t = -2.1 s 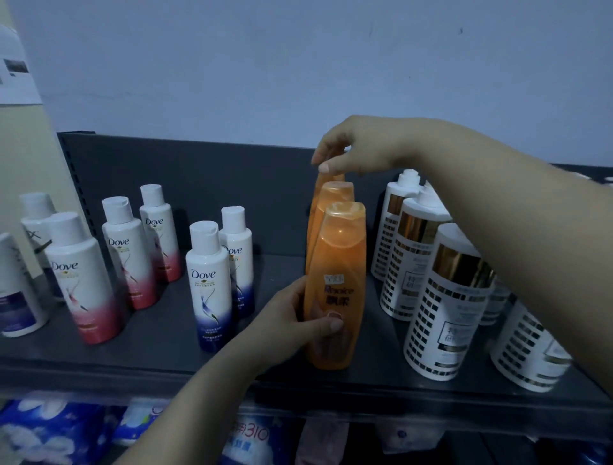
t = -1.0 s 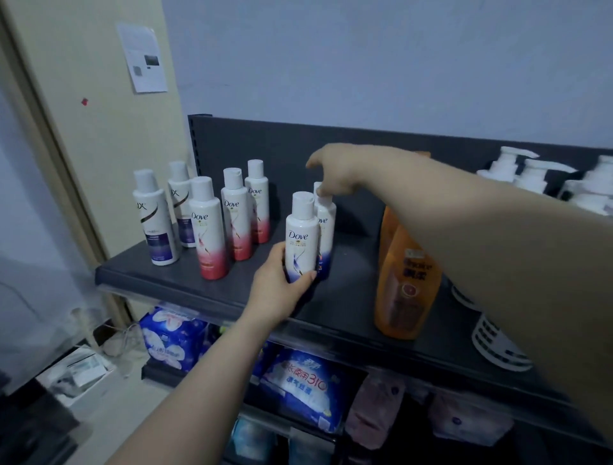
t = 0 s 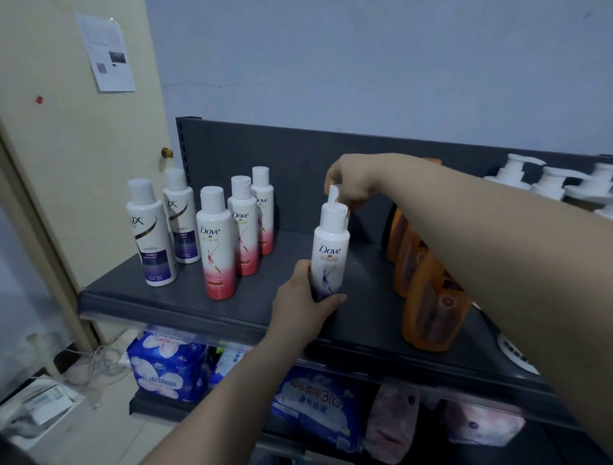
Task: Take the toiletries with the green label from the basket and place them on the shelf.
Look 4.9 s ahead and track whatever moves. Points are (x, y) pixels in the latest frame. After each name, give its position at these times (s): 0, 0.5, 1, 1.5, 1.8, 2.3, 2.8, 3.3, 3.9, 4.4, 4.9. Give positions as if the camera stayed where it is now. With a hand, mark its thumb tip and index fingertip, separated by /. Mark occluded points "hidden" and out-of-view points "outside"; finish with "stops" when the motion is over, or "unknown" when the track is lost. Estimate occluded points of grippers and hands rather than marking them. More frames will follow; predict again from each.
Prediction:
white and blue Dove bottle: (341, 225) (318, 225) stops
white and red Dove bottle: (216, 244) (216, 244) (225, 245) (241, 249) (240, 246) (241, 247) (237, 247) (240, 253) stops
white and red Dove bottle: (245, 226) (245, 226) (250, 227) (263, 229) stops
white and red Dove bottle: (263, 211) (263, 211) (263, 211) (263, 211) (263, 211) (279, 213) stops
white and purple Lux bottle: (150, 233) (150, 233) (150, 233) (150, 233) (150, 233) (150, 233) (150, 233) (152, 230) (172, 230) stops
white and purple Lux bottle: (181, 217) (181, 217) (181, 217) (181, 217) (181, 217) (181, 217) (181, 217) (176, 219) (199, 216) (204, 209) (204, 209)
left hand: (343, 296)/(321, 273) (218, 250)/(173, 218) (238, 272)/(219, 246) (255, 279)/(233, 249) (258, 278)/(236, 248) (256, 282)/(239, 255) (243, 269)/(221, 243) (174, 259)/(138, 226) (183, 259)/(158, 233) (177, 238)/(127, 203) (264, 208)/(240, 161)
right hand: (342, 203)/(332, 200) (273, 170)/(263, 145) (247, 195)/(243, 194) (248, 201)/(239, 185) (254, 170)/(246, 158) (281, 185)/(276, 185) (256, 180)/(246, 157) (161, 182)/(166, 171) (199, 182)/(200, 184) (186, 163)/(180, 139) (298, 141)/(293, 123)

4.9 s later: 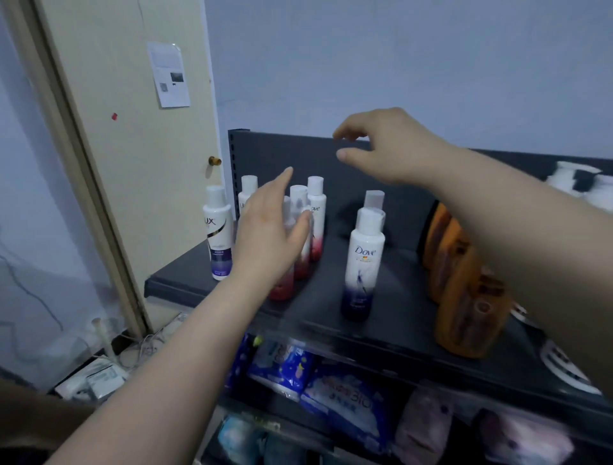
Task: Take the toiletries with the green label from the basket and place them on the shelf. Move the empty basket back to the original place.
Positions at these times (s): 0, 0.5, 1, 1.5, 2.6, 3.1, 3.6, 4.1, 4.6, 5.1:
left hand: (306, 209)/(286, 168) (476, 248)/(454, 179) outside outside unknown
right hand: (339, 150)/(334, 134) (568, 213)/(558, 151) outside outside unknown

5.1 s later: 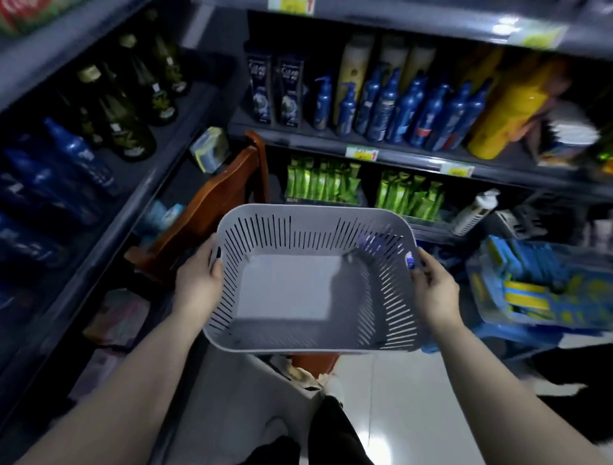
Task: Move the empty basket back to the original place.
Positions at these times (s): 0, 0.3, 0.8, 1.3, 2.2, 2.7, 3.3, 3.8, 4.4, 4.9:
gray plastic basket: (314, 281) (349, 289) (496, 371) outside outside outside hidden hidden hidden hidden
left hand: (216, 259)/(218, 232) (253, 241)/(254, 214) (395, 271)/(401, 239) outside outside outside unknown
right hand: (415, 267)/(414, 249) (472, 303)/(475, 276) outside outside unknown

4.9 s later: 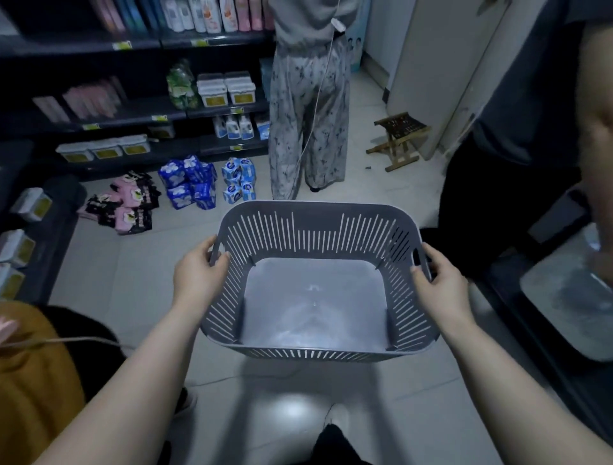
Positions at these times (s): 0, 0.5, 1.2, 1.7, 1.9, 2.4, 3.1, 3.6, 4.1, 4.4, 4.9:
gray plastic basket: (319, 281) (335, 224) (375, 165) (431, 142) (445, 135) (458, 111) (487, 94) (522, 78) (534, 74) (536, 72) (541, 81)
left hand: (226, 251)/(219, 235) (256, 200)/(251, 189) (317, 132)/(316, 123) (379, 114)/(377, 99) (391, 105)/(393, 91) (414, 83)/(414, 73) (448, 70)/(450, 61) (481, 61)/(482, 52) (501, 55)/(504, 49) (516, 50)/(520, 47) (524, 60)/(531, 57)
right hand: (415, 268)/(420, 243) (417, 214)/(421, 197) (452, 172)/(464, 160) (504, 152)/(519, 138) (521, 139)/(532, 130) (535, 109)/(538, 106) (554, 94)/(561, 93) (581, 78)/(586, 74) (589, 80)/(597, 76) (582, 83)/(593, 81) (578, 96)/(594, 93)

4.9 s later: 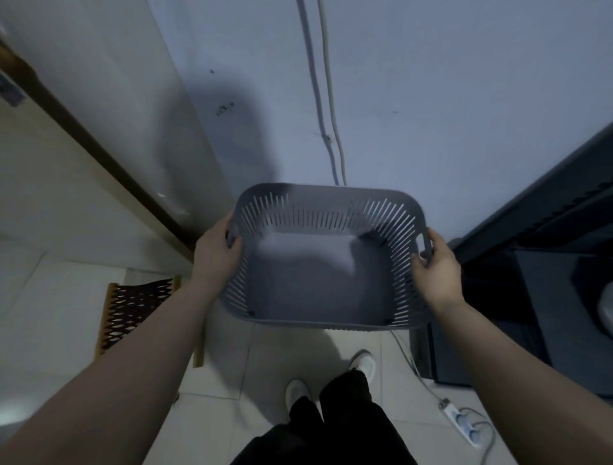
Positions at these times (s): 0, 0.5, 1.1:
gray plastic basket: (326, 257) (327, 236) (330, 236)
left hand: (242, 232)/(243, 210) (247, 206)/(249, 198) (263, 211)/(246, 180)
right hand: (414, 253)/(423, 226) (410, 228)/(419, 206) (404, 222)/(420, 190)

